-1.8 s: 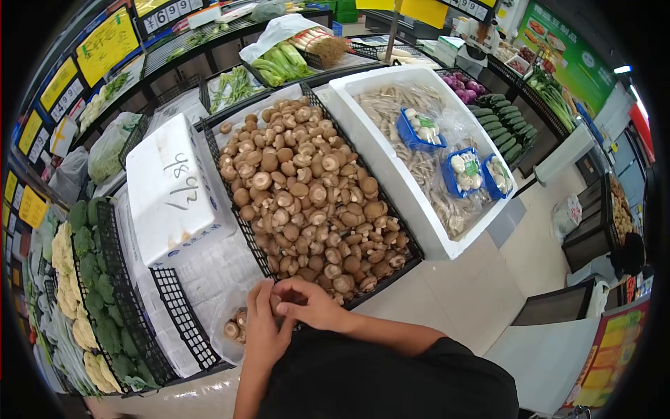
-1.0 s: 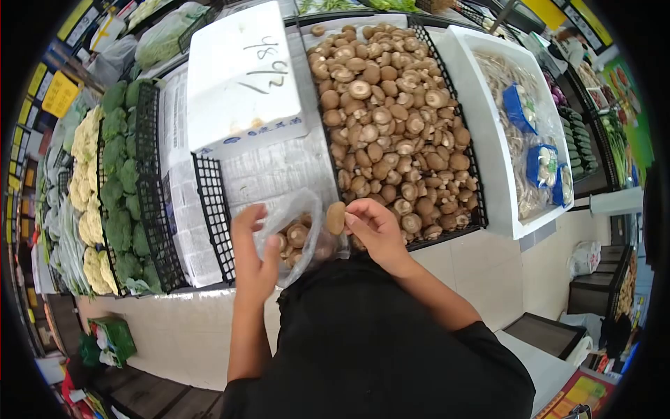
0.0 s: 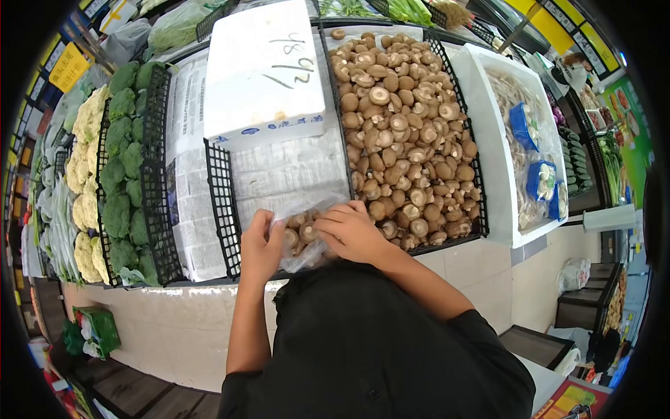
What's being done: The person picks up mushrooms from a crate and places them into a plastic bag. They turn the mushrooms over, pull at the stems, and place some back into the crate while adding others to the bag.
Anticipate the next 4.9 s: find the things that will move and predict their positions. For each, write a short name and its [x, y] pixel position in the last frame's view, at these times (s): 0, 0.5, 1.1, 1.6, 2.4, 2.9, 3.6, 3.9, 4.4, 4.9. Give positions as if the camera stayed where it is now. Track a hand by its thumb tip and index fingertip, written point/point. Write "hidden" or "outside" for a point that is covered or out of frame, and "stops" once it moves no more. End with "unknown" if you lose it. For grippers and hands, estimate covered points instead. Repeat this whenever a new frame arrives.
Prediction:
clear plastic bag: [304, 235] [313, 227] [331, 225] [320, 219] [301, 224] [304, 233] [320, 240] [329, 235] [332, 228] [332, 228]
brown shiitake mushroom: hidden hidden hidden [387, 211] [308, 239] [302, 248] [308, 259] [308, 259] hidden hidden
brown shiitake mushroom: hidden hidden hidden hidden hidden hidden hidden hidden [402, 218] [364, 249]
left hand: [278, 221]/[276, 226] [285, 217]/[279, 205] [313, 230]/[312, 222] [324, 244]/[326, 237] [301, 265]/[290, 242] [305, 280]/[304, 277] [290, 262]/[295, 256] [312, 249]/[317, 247] [368, 249]/[369, 232] [359, 253]/[357, 242]
right hand: [324, 234]/[319, 229] [407, 203]/[410, 187] [388, 217]/[387, 201] [382, 222]/[388, 204] [314, 242]/[309, 233] [307, 250]/[306, 246] [407, 200]/[406, 186] [388, 218]/[386, 194] [421, 221]/[402, 198] [389, 252]/[371, 234]

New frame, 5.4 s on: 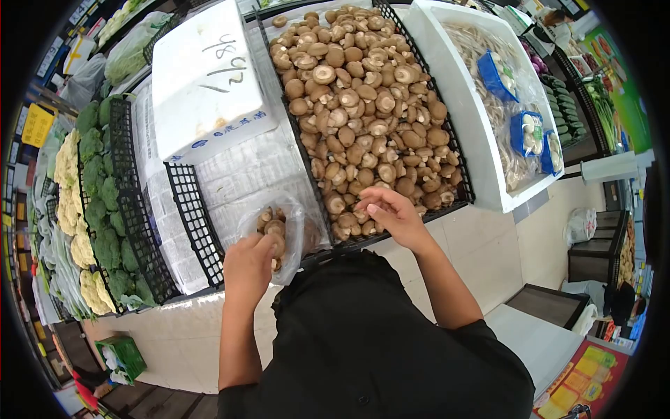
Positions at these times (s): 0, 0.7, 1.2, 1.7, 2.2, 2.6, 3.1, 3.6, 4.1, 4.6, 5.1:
brown shiitake mushroom: hidden [392, 204] [331, 212] hidden hidden hidden hidden hidden hidden hidden hidden
brown shiitake mushroom: hidden hidden [386, 174] [386, 174] [386, 174] [386, 174] [387, 172] [376, 174] [277, 247] [285, 251] [285, 251]
left hand: [271, 250]/[273, 242] [280, 257]/[283, 248] [263, 240]/[244, 226] [242, 238]/[238, 229] [288, 254]/[284, 222] [294, 256]/[298, 239] [271, 254]/[275, 244] [267, 253]/[269, 241] [291, 256]/[276, 229] [271, 240]/[258, 217] [241, 229]/[239, 227]
right hand: [368, 209]/[360, 195] [391, 213]/[391, 195] [335, 219]/[329, 202] [310, 230]/[312, 201] [309, 232]/[301, 206] [308, 235]/[301, 209] [391, 176]/[396, 160] [378, 177]/[382, 165] [302, 237]/[308, 209] [310, 233]/[301, 211] [363, 200]/[367, 186]

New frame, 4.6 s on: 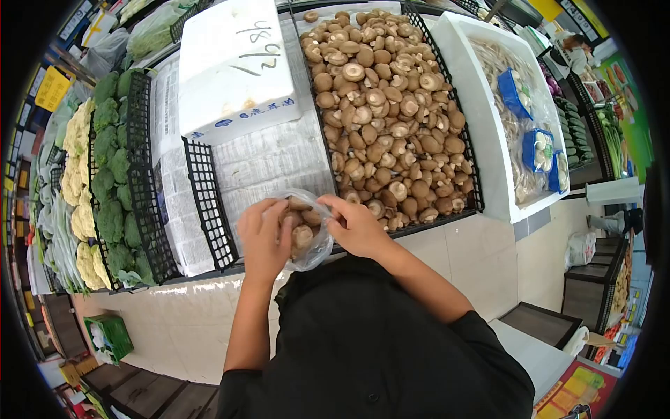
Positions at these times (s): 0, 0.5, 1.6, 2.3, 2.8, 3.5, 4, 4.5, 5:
clear plastic bag: [301, 228] [294, 233] [275, 211] [275, 211] [275, 211] [277, 228] [274, 227] [274, 219] [274, 219]
brown shiitake mushroom: hidden [387, 180] [308, 223] [327, 236] [331, 235] [279, 234] [280, 232] hidden hidden
left hand: [289, 225]/[280, 200] [259, 212]/[257, 209] [320, 241]/[307, 204] [337, 261]/[322, 205] [339, 265]/[321, 206] [251, 233]/[252, 230] [248, 227]/[247, 226] [237, 208]/[230, 195] [253, 209]/[250, 198]
right hand: [329, 222]/[322, 200] [382, 195]/[387, 183] [329, 233]/[330, 215] [334, 231]/[313, 222] [337, 235]/[321, 227] [289, 235]/[282, 234] [297, 233]/[290, 228] [378, 159]/[387, 150] [377, 166]/[388, 157]

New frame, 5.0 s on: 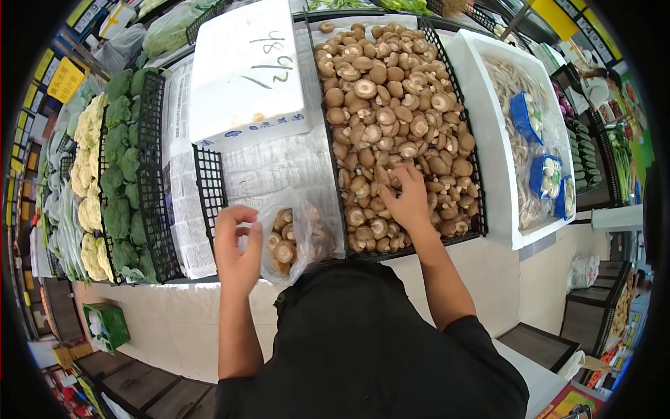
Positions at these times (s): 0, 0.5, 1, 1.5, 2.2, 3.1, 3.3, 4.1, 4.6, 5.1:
clear plastic bag: [287, 237] [287, 237] [287, 237] [287, 237] [287, 237] [276, 241] [274, 243] [278, 236] [283, 244] [283, 239]
brown shiitake mushroom: [396, 176] [305, 217] [321, 239] [315, 257] [314, 275] [272, 231] [269, 236] hidden hidden hidden
left hand: [257, 225]/[254, 215] [305, 229]/[300, 200] [321, 255]/[310, 221] [329, 277]/[311, 225] [309, 282]/[321, 252] [256, 237]/[255, 236] [252, 233]/[251, 237] [246, 231]/[236, 250] [241, 244]/[231, 248] [240, 241]/[240, 244]
right hand: [383, 187]/[393, 179] [326, 251]/[321, 237] [330, 239]/[315, 231] [321, 261]/[306, 238] [319, 273]/[309, 253] [280, 234]/[278, 228] [280, 236]/[274, 230] [311, 196]/[304, 191] [320, 214]/[315, 200] [375, 171]/[381, 144]

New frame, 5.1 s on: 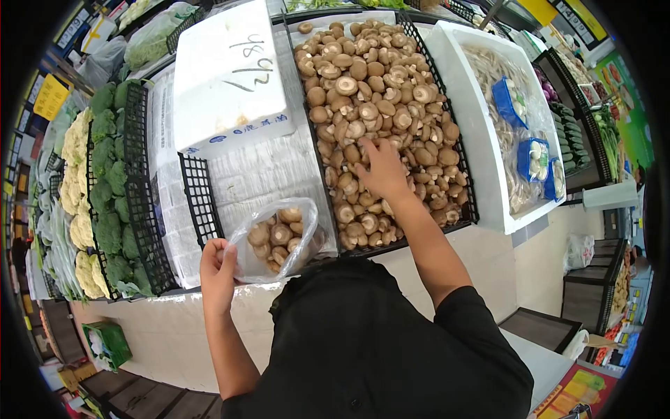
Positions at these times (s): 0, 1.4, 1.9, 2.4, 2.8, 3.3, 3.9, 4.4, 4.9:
brown shiitake mushroom: hidden hidden [362, 155] [362, 152] [269, 245] [263, 258] [269, 259] stops
left hand: [232, 245]/[231, 249] [237, 235]/[235, 238] [214, 234]/[218, 236] [226, 257]/[229, 258] [251, 261]/[256, 265] [245, 272]/[243, 285] [203, 255]/[212, 276] [217, 244]/[222, 262] [207, 249]/[214, 266]
right hand: [361, 167]/[366, 139] [281, 237]/[270, 219] [368, 165]/[363, 143] [355, 166]/[361, 143] [277, 259]/[257, 234] [271, 270]/[260, 264] [374, 191]/[373, 171] [364, 198]/[365, 170] [366, 200]/[365, 178]

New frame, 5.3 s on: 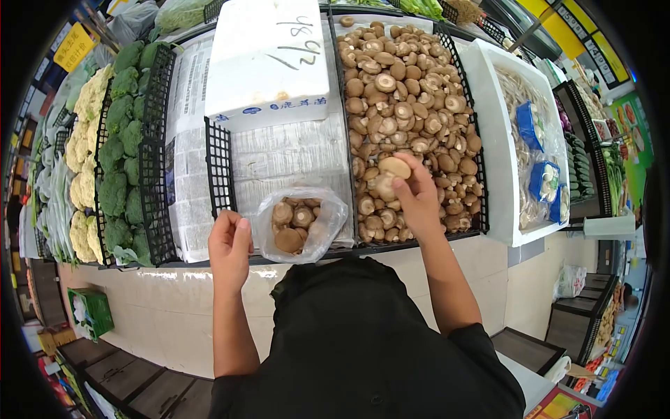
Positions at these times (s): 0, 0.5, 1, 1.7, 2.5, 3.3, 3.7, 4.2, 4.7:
brown shiitake mushroom: [393, 173] [309, 212] [302, 208] [307, 206] [311, 204] [311, 204] [311, 204] hidden hidden
brown shiitake mushroom: hidden hidden hidden hidden hidden [387, 174] [353, 218] [290, 206] [300, 187]
left hand: [244, 219]/[244, 230] [268, 227]/[265, 232] [265, 226]/[263, 232] [264, 227]/[262, 234] [265, 224]/[261, 230] [266, 225]/[262, 232] [267, 220]/[263, 228] [264, 217]/[262, 228] [267, 210]/[265, 223]
right hand: [389, 183]/[394, 155] [315, 222]/[310, 203] [308, 221]/[304, 199] [301, 234]/[291, 216] [382, 179]/[385, 151] [380, 174]/[381, 171] [345, 200]/[334, 199] [292, 209]/[285, 193] [297, 192]/[296, 174]

